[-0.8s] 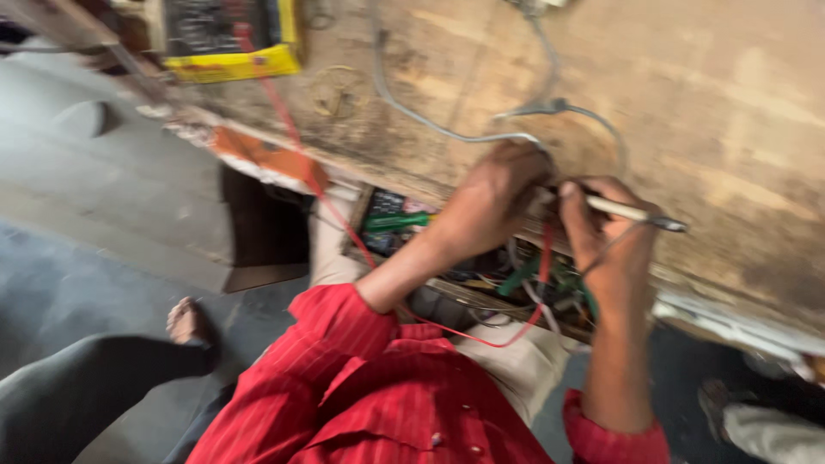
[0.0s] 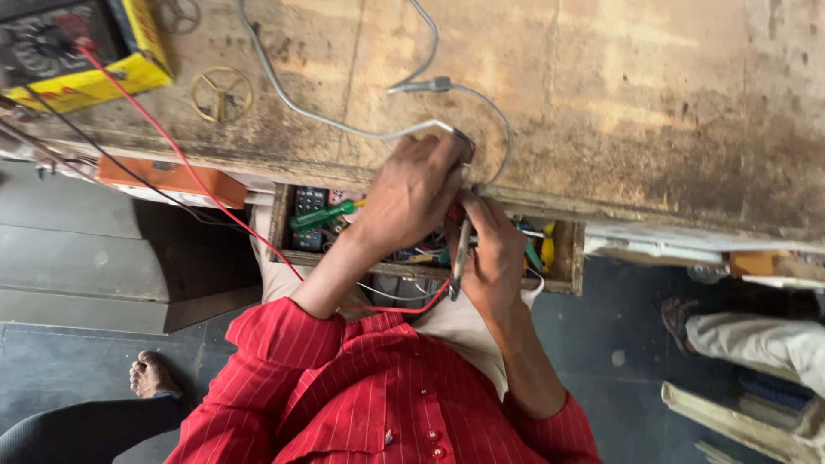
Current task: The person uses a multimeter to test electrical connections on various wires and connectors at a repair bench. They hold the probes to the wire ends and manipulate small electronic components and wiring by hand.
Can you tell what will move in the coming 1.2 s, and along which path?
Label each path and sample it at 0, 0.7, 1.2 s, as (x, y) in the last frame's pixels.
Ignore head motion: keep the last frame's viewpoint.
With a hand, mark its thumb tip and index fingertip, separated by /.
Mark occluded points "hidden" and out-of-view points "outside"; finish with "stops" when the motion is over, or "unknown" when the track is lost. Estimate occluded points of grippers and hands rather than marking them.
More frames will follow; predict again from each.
red multimeter probe with red lead: (452, 238) (451, 281) hidden
beige multimeter probe with black lead: (460, 255) (503, 306) hidden
grey cable with exposed colored wire ends: (355, 130) (318, 129) (284, 137)
left hand: (459, 173)/(463, 152) (431, 171)/(430, 156) (432, 205)/(436, 194)
right hand: (453, 224)/(458, 193) (498, 284)/(463, 243) (453, 193)/(437, 184)

